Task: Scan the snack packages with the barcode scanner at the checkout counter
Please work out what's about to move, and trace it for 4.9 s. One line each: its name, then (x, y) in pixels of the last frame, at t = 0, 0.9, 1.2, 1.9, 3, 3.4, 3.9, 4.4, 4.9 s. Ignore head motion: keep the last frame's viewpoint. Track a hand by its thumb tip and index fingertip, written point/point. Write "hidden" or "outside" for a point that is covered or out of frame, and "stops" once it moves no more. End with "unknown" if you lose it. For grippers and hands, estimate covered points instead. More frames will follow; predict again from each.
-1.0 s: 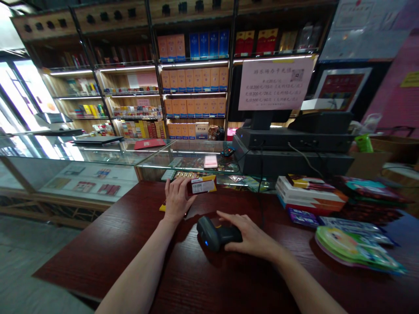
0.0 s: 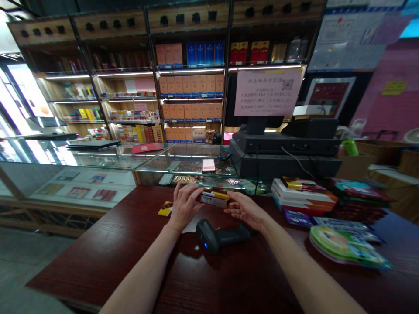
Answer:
yellow and maroon snack pack: (213, 199) (190, 189) (179, 199) (172, 208) (172, 210) (176, 209) stops
left hand: (203, 201)/(202, 189) (172, 196)/(178, 187) (160, 196)/(164, 192) (154, 202)/(157, 200) (155, 202)/(156, 201) (167, 198)/(168, 196) (209, 192)/(211, 190) (256, 188)/(257, 185) (284, 187)/(282, 174)
right hand: (227, 191)/(227, 196) (198, 194)/(207, 184) (186, 205)/(194, 185) (179, 221)/(179, 191) (183, 211)/(184, 190) (204, 201)/(202, 186) (244, 195)/(240, 181) (295, 193)/(291, 180) (317, 191)/(316, 175)

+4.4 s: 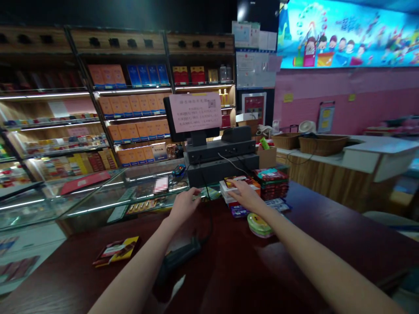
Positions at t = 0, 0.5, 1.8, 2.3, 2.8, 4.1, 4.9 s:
yellow and maroon snack pack: (237, 181) (236, 181) (222, 184) (186, 198) (167, 213) (139, 220) (134, 221)
left hand: (198, 198)/(201, 194) (222, 189)/(220, 178) (210, 192)/(209, 178) (172, 207)/(170, 196) (152, 229)/(148, 202) (124, 236)/(125, 215) (119, 237)/(119, 216)
right hand: (229, 192)/(226, 181) (246, 185)/(243, 172) (237, 187)/(236, 174) (201, 198)/(199, 195) (177, 207)/(176, 206) (170, 269)/(163, 231) (174, 265)/(164, 235)

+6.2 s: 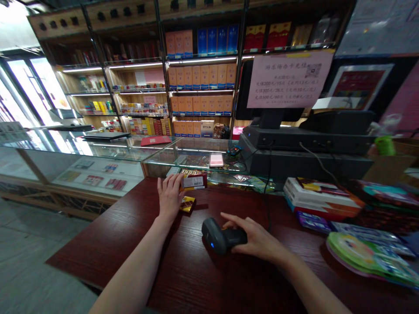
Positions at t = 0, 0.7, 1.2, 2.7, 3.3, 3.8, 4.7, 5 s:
yellow and maroon snack pack: (193, 181) (203, 186) (212, 193) (189, 187) (180, 196) (179, 201) (180, 201) (177, 200)
left hand: (182, 190)/(183, 175) (189, 191)/(193, 176) (197, 194)/(203, 181) (175, 192)/(172, 181) (166, 199)/(163, 189) (165, 204)/(163, 192) (165, 205)/(164, 191) (169, 198)/(170, 191)
right hand: (235, 253)/(221, 216) (235, 193)/(232, 192) (229, 186)/(225, 193) (201, 200)/(202, 177) (189, 207)/(188, 186) (186, 211)/(187, 191) (191, 210)/(192, 189) (202, 203)/(201, 189)

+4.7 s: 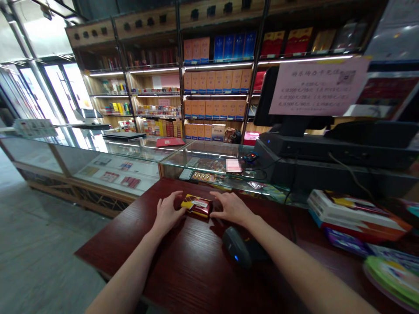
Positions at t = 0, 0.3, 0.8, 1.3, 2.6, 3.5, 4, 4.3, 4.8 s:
yellow and maroon snack pack: (354, 202) (354, 202) (354, 202) (354, 202) (358, 203) (345, 201) (336, 203) (315, 200) (263, 200)
left hand: (183, 207)/(182, 193) (188, 200)/(188, 194) (215, 196)/(218, 192) (265, 198)/(268, 196) (357, 212)/(339, 188) (331, 209)/(325, 187) (323, 210)/(320, 188) (298, 206)/(299, 185) (246, 206)/(247, 187)
right hand: (211, 215)/(211, 194) (222, 209)/(221, 195) (253, 208)/(248, 195) (307, 210)/(300, 195) (372, 211)/(381, 199) (369, 215)/(374, 197) (368, 218)/(362, 197) (340, 213)/(339, 193) (284, 214)/(283, 188)

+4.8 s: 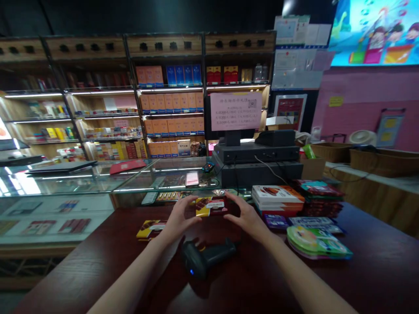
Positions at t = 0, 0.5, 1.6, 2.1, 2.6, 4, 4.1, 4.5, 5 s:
black handheld barcode scanner: (206, 257) (206, 257) (206, 257) (206, 257) (204, 262) (204, 235) (204, 234) (204, 234) (200, 256)
yellow and maroon snack pack: (211, 207) (195, 209) (200, 211) (198, 214) (180, 203) (172, 203) stops
left hand: (198, 217)/(198, 199) (183, 218)/(180, 202) (185, 218)/(192, 205) (184, 219)/(187, 206) (168, 213)/(166, 199) (161, 216)/(161, 199) stops
right hand: (227, 215)/(224, 192) (209, 214)/(210, 198) (212, 206)/(212, 210) (212, 207)/(210, 207) (214, 263)/(204, 221) (210, 246)/(202, 211) (210, 246)/(204, 211) (210, 245)/(204, 211) (211, 267)/(195, 228)

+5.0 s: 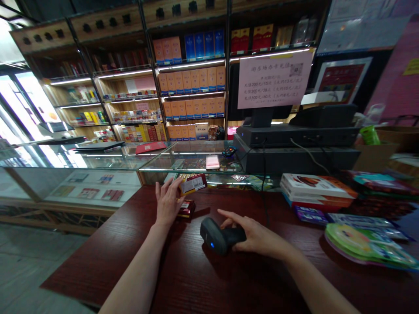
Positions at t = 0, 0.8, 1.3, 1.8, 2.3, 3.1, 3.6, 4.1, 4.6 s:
yellow and maroon snack pack: (193, 184) (197, 184) (216, 198) (220, 202) (219, 198) (215, 191) (192, 195) (176, 202) (177, 206)
left hand: (183, 194)/(182, 179) (186, 194)/(186, 180) (201, 201)/(207, 191) (203, 202)/(209, 193) (202, 199)/(197, 183) (197, 189)/(195, 182) (176, 200)/(178, 182) (162, 204)/(168, 183) (160, 211)/(166, 191)
right hand: (235, 250)/(218, 211) (229, 222)/(224, 203) (240, 194)/(235, 195) (238, 196)/(237, 198) (238, 194)/(239, 196) (233, 194)/(239, 188) (207, 202)/(211, 182) (190, 210)/(189, 186) (187, 215)/(186, 193)

